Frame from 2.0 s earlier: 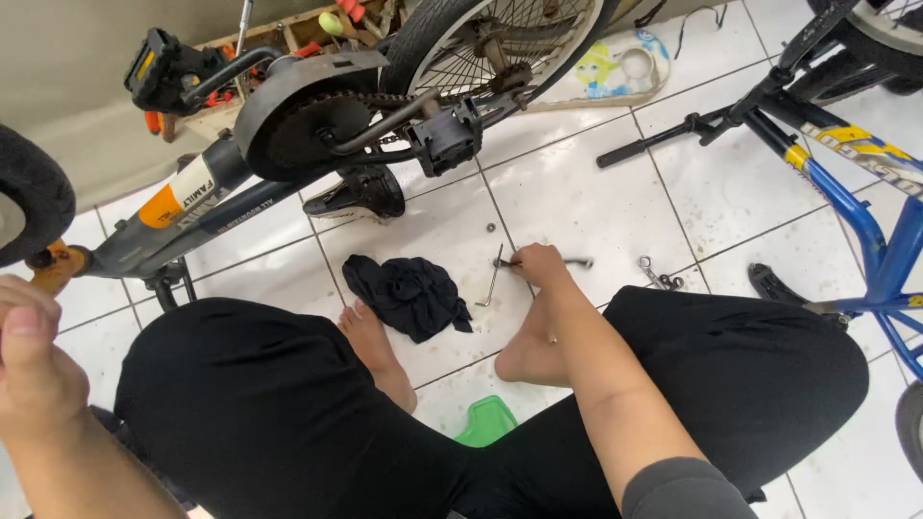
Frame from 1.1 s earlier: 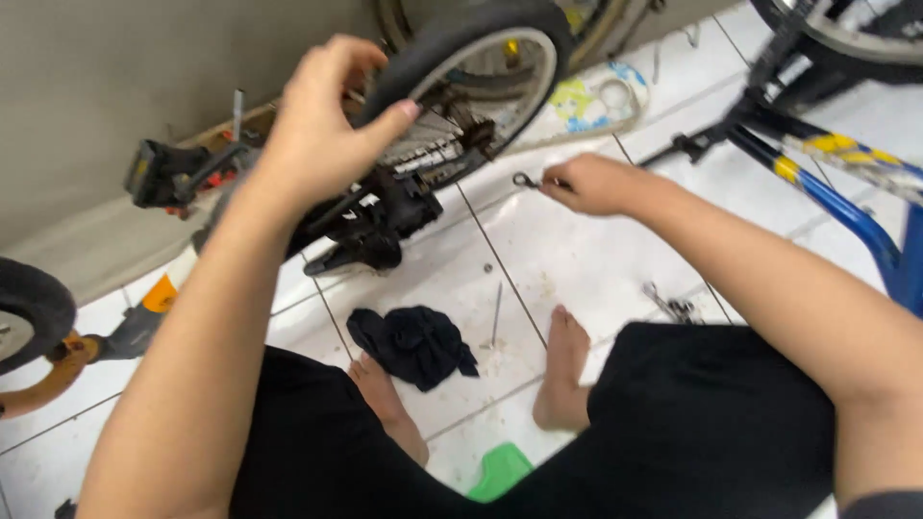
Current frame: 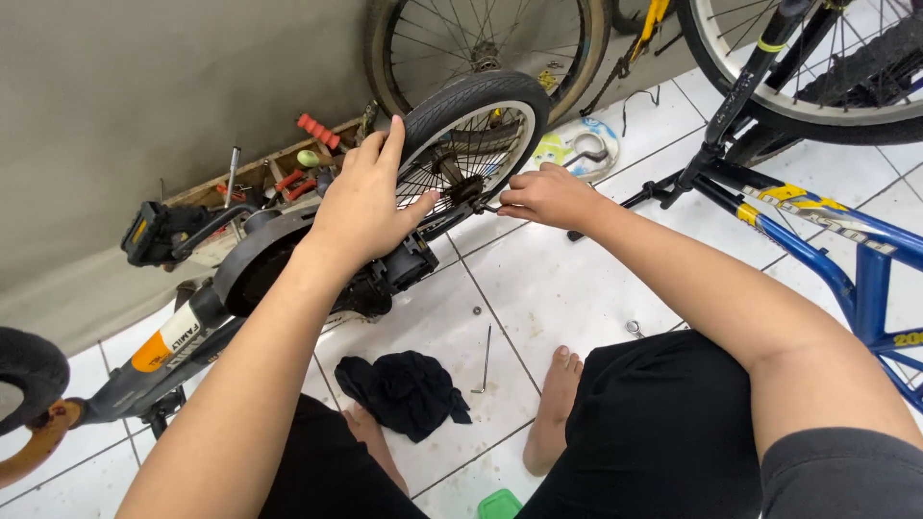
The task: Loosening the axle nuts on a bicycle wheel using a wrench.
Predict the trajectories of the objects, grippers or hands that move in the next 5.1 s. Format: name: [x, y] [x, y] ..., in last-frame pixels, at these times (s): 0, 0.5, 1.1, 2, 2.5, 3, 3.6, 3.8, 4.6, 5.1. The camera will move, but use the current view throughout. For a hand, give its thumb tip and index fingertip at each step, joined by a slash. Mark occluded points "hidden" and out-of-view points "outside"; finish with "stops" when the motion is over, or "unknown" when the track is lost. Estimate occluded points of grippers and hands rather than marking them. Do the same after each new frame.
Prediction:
offset ring wrench: [541, 187] [538, 174] [535, 168] [551, 208] [574, 188] [556, 222] [537, 215] [534, 206] [534, 160] [538, 185]
right hand: [500, 211]/[513, 205] [489, 205]/[514, 193] [486, 203]/[510, 191] [553, 198]/[534, 226] [573, 212]/[549, 160] [532, 228]/[534, 238] [512, 220]/[535, 225] [507, 212]/[530, 215] [490, 190]/[516, 172] [509, 208]/[528, 201]

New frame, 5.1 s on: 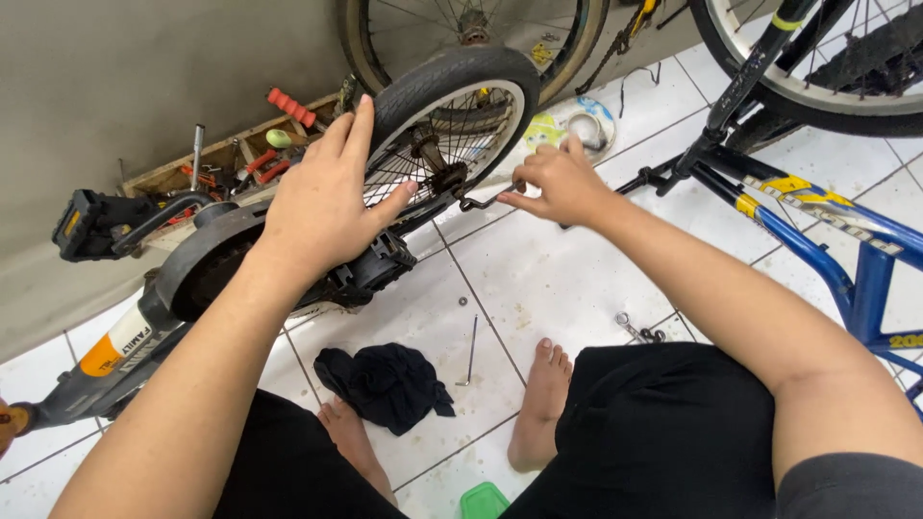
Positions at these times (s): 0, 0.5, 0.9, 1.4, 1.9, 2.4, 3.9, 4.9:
offset ring wrench: [529, 174] [530, 202] [523, 157] [531, 177] [532, 183] [528, 167] [529, 187] [526, 160]
right hand: [498, 198]/[519, 190] [500, 203]/[514, 205] [493, 184]/[512, 166] [508, 191]/[527, 189] [504, 194]/[519, 190] [500, 185]/[517, 174] [510, 194]/[513, 188] [505, 183]/[511, 174]

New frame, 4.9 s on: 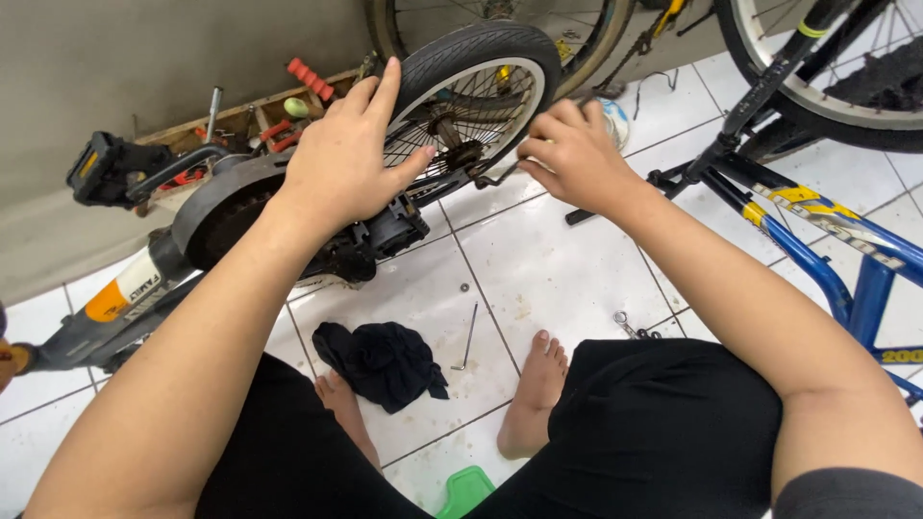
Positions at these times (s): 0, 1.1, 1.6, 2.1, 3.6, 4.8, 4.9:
offset ring wrench: [545, 141] [542, 150] [535, 137] [552, 172] [551, 140] [515, 126] [519, 126]
right hand: [522, 163]/[529, 155] [523, 160]/[526, 151] [515, 156]/[516, 145] [535, 176]/[538, 171] [525, 165]/[529, 154] [502, 158]/[506, 154] [504, 153]/[504, 149]

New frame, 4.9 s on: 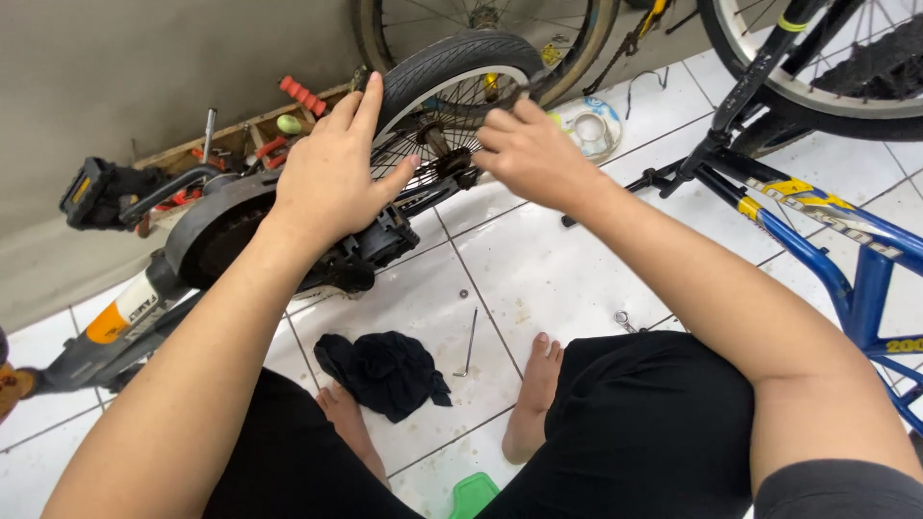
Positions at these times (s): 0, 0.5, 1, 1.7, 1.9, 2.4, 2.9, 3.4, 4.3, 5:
offset ring wrench: [502, 133] [536, 163] [536, 184] [515, 142] [518, 146] [538, 183] [541, 175] [530, 145] [539, 169] [533, 147]
right hand: [489, 160]/[488, 156] [514, 178]/[517, 171] [514, 190]/[515, 185] [498, 158]/[495, 150] [494, 164]/[494, 146] [518, 188]/[520, 181] [516, 183]/[518, 178] [509, 162]/[510, 147] [510, 182]/[532, 177] [504, 165]/[520, 150]

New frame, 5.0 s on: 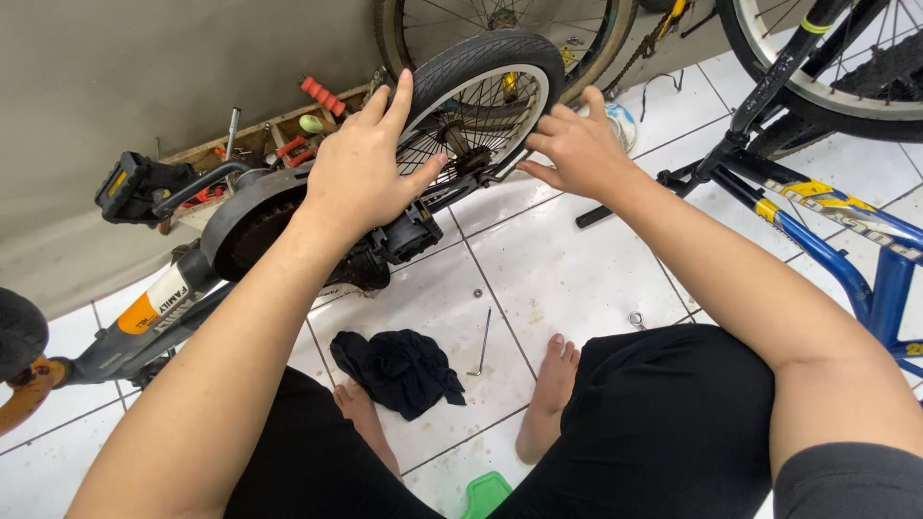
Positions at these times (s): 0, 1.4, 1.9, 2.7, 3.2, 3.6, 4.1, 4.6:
offset ring wrench: [548, 143] [556, 157] [553, 159] [550, 159] [540, 145] [523, 130] [547, 169] [547, 178]
black bicycle pedal: [408, 234] [420, 217] [319, 237] [229, 274] [260, 276] [259, 279] [237, 294] [237, 294]
left hand: [438, 154]/[401, 72] [411, 244]/[421, 219] [327, 281]/[358, 191] [238, 331]/[245, 256] [268, 288]/[269, 251] [281, 277]/[281, 216] [484, 444]/[452, 432] [448, 396]/[451, 355]
right hand: [520, 161]/[535, 145] [528, 171]/[543, 164] [524, 172]/[542, 164] [524, 173]/[534, 166] [516, 163]/[526, 151] [507, 155]/[514, 154] [527, 175]/[528, 169] [520, 183]/[523, 181]

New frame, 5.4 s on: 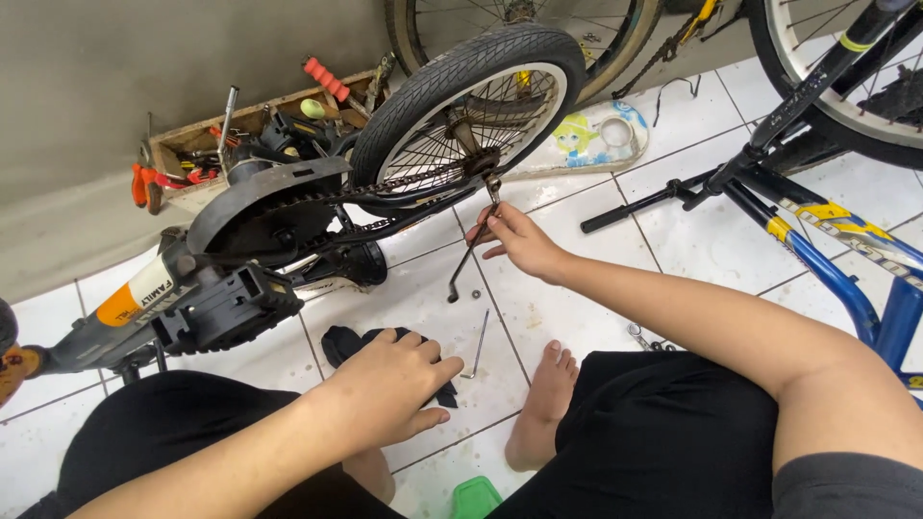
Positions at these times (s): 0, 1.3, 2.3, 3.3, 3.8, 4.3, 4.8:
offset ring wrench: [473, 245] [552, 157] [536, 212] [450, 238] [447, 238] [461, 237] [527, 207]
left hand: [440, 415]/[441, 372] [435, 409]/[440, 351] stops
right hand: [492, 219]/[481, 222] [535, 172]/[535, 163] [521, 207]/[516, 208] [486, 205]/[474, 218] [483, 192]/[473, 213] [481, 195]/[474, 214] [499, 194]/[515, 190]

